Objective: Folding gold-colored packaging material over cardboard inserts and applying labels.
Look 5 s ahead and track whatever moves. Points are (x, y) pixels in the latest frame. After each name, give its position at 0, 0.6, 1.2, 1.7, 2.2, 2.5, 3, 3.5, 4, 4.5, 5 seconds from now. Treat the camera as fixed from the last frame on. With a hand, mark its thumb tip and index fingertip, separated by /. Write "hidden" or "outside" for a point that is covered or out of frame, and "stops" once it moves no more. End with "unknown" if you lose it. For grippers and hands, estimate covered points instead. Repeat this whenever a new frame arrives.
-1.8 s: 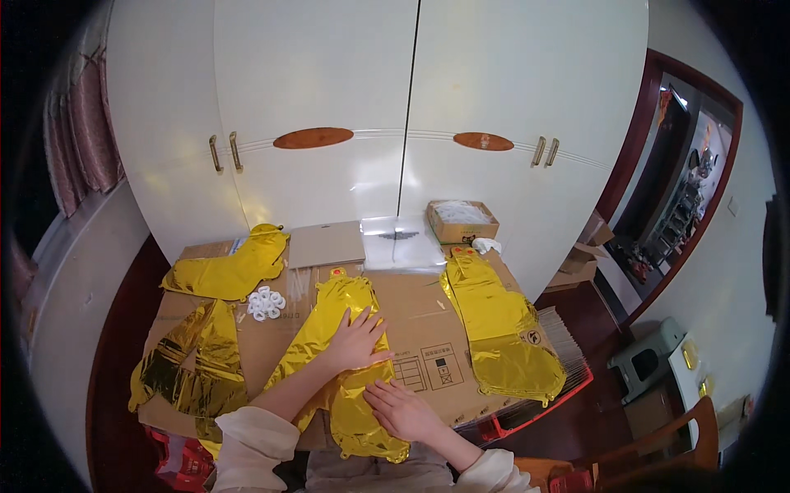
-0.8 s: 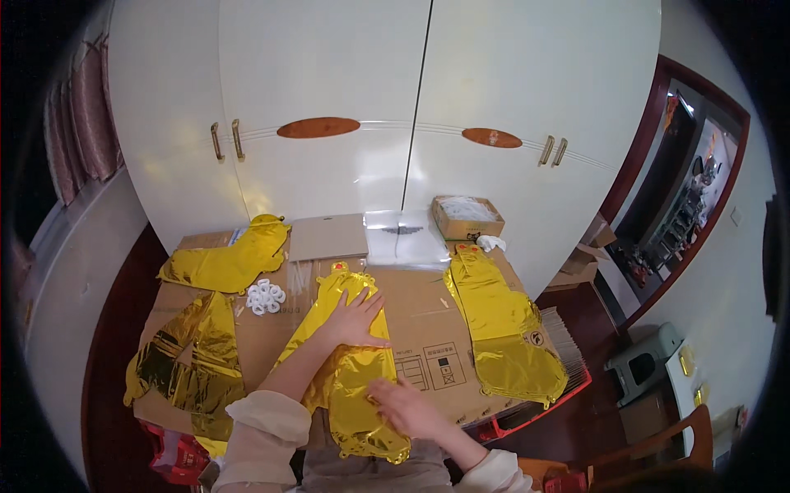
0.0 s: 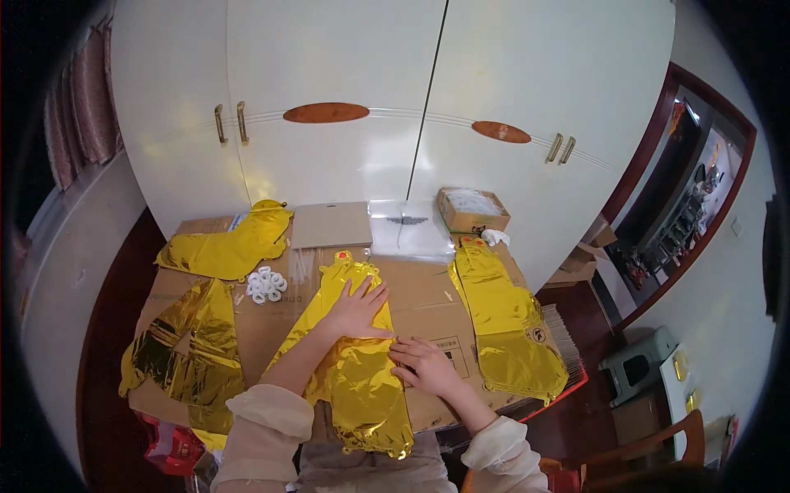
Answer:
right hand: (393, 371)/(392, 355) (402, 375)/(392, 358) (417, 401)/(397, 384) (412, 403)/(399, 386) (410, 403)/(397, 386) (410, 401)/(395, 386) (409, 396)/(396, 381) (410, 403)/(397, 387) (411, 404)/(398, 389) (336, 373)/(318, 355) (343, 375)/(328, 361)

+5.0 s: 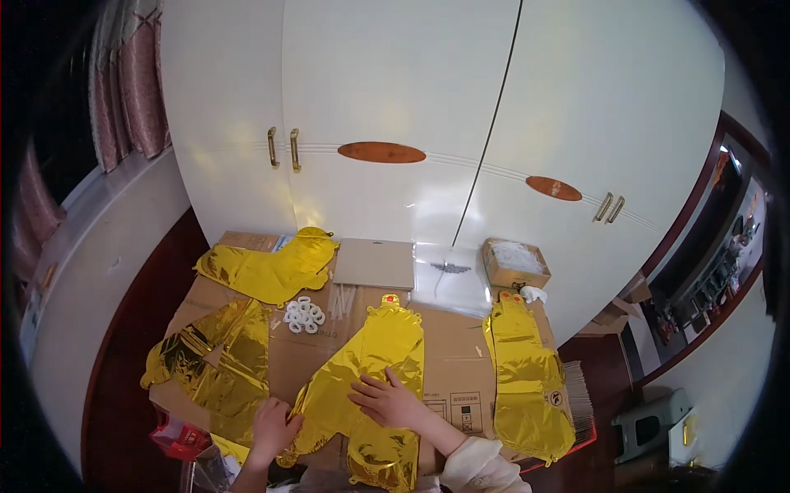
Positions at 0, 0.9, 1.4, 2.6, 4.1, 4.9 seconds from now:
gold foil balloon: (373, 388) (385, 392) (388, 389) (389, 390) (389, 392) (395, 392)
left hand: (302, 420)/(287, 416) (397, 443)/(387, 427) (358, 390)/(356, 355) unknown
right hand: (365, 410)/(352, 395) (377, 402)/(381, 390) (393, 409)/(390, 403) (394, 411)/(392, 409) (364, 449)/(346, 436) (388, 394)/(385, 370)

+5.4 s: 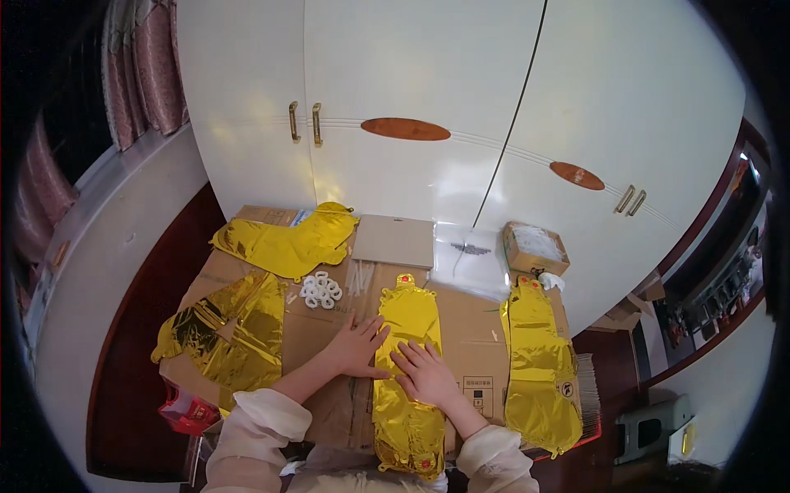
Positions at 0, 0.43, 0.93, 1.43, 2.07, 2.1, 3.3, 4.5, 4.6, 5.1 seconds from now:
left hand: (387, 375)/(384, 326) (379, 375)/(376, 316) (378, 375)/(376, 315) (386, 352)/(377, 305) (394, 369)/(385, 324) (394, 369)/(385, 322) (414, 372)/(423, 338) stops
right hand: (399, 377)/(395, 353) (398, 377)/(395, 353) (384, 414)/(370, 394) (383, 428)/(364, 418) (380, 430)/(362, 418) (380, 430)/(362, 417) (427, 359)/(433, 336) (436, 349)/(438, 329) (437, 359)/(437, 337) (440, 396)/(443, 368)

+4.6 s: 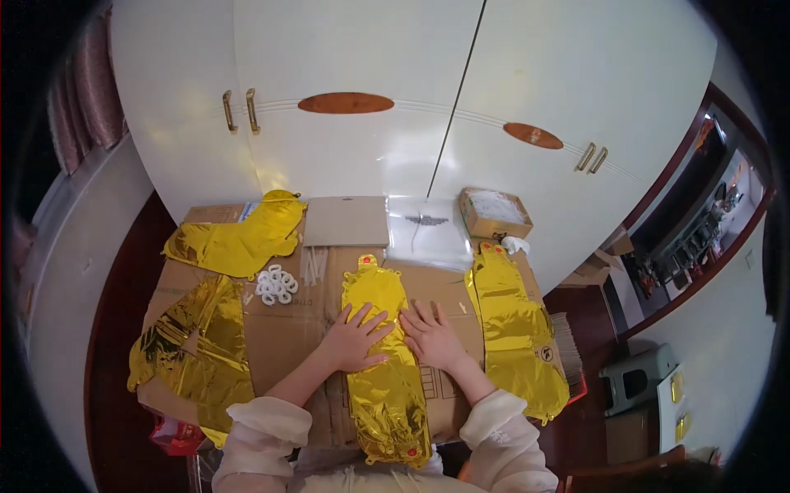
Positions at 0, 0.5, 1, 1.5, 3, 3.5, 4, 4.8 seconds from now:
left hand: (384, 358)/(391, 325) (384, 358)/(390, 325) (384, 358)/(389, 325) (384, 359)/(389, 325) (384, 356)/(389, 323) (385, 358)/(391, 324) (367, 329)/(364, 304) (344, 316)/(343, 303)
right hand: (406, 339)/(403, 317) (415, 378)/(413, 348) (404, 360)/(402, 336) (404, 314)/(405, 295) (398, 336)/(398, 314) (401, 315)/(403, 294) (399, 302)/(403, 281) (399, 302)/(399, 282)

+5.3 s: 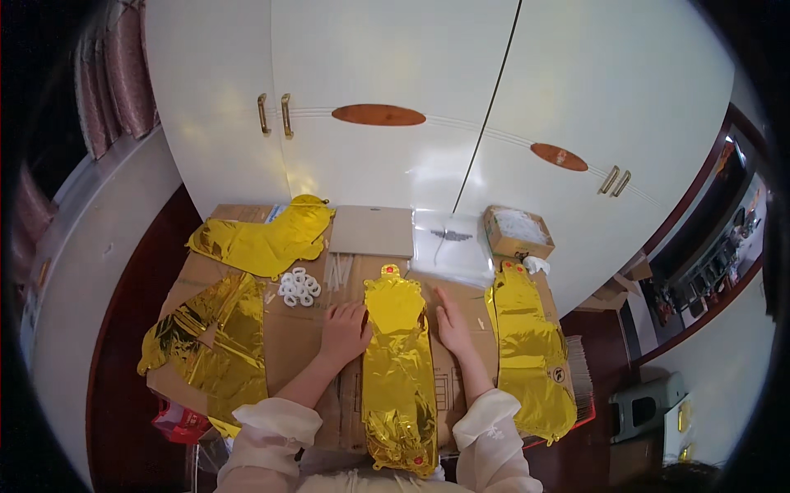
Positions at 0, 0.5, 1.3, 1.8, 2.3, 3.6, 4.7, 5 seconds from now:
gold foil balloon: (397, 365) (397, 365) (397, 365) (397, 365) (397, 365) (397, 365) (398, 378) (398, 385)
gray cardboard insert with hang slot: (372, 230) (372, 230) (372, 230) (372, 229) (370, 224) (381, 238) (400, 346) (404, 358)
left hand: (368, 324)/(364, 307) (371, 330)/(365, 311) (363, 279)/(363, 269) (361, 255)/(360, 242) (358, 238)/(355, 237) (369, 257)/(365, 252) (394, 380)/(390, 378) (399, 399)/(393, 386)
right hand: (436, 309)/(437, 288) (407, 340)/(400, 323) (421, 326)/(416, 310) (429, 319)/(427, 305) (428, 320)/(427, 305) (475, 449)/(474, 443) (427, 465)/(417, 465) (436, 463)/(426, 467)

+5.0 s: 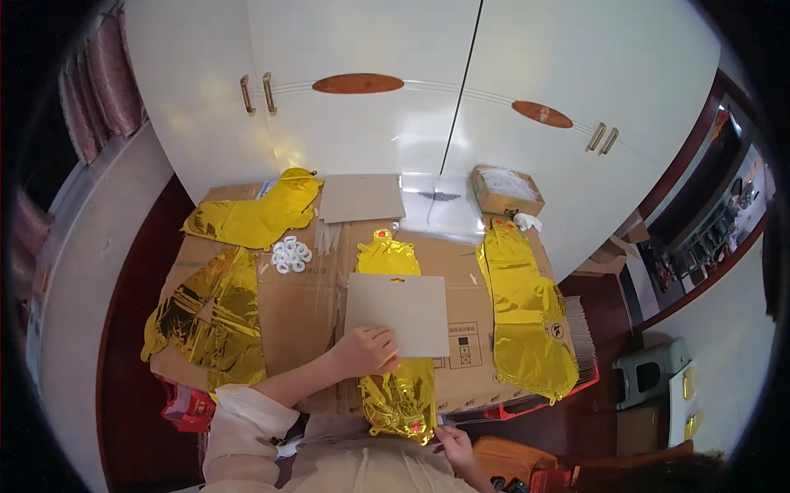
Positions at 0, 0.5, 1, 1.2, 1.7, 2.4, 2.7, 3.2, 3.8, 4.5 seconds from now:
gold foil balloon: (395, 343) (395, 343) (395, 343) (395, 343) (395, 343) (395, 343) (395, 344) (393, 326) (391, 307) (388, 307)
left hand: (395, 359)/(389, 346) (394, 343)/(405, 315) (389, 343)/(400, 322) (388, 342)/(399, 322) (389, 338)/(398, 319) (390, 339)/(398, 319) (390, 339)/(399, 319) (386, 338)/(394, 318) (352, 328)/(358, 316) (416, 398)/(417, 360)
right hand: (438, 427)/(428, 432) (430, 358)/(425, 339) (429, 350)/(415, 336) (429, 350)/(415, 336) (427, 348)/(415, 333) (424, 353)/(416, 332) (448, 411)/(424, 379) (427, 354)/(422, 342) (413, 313)/(418, 305) (411, 314)/(417, 307)

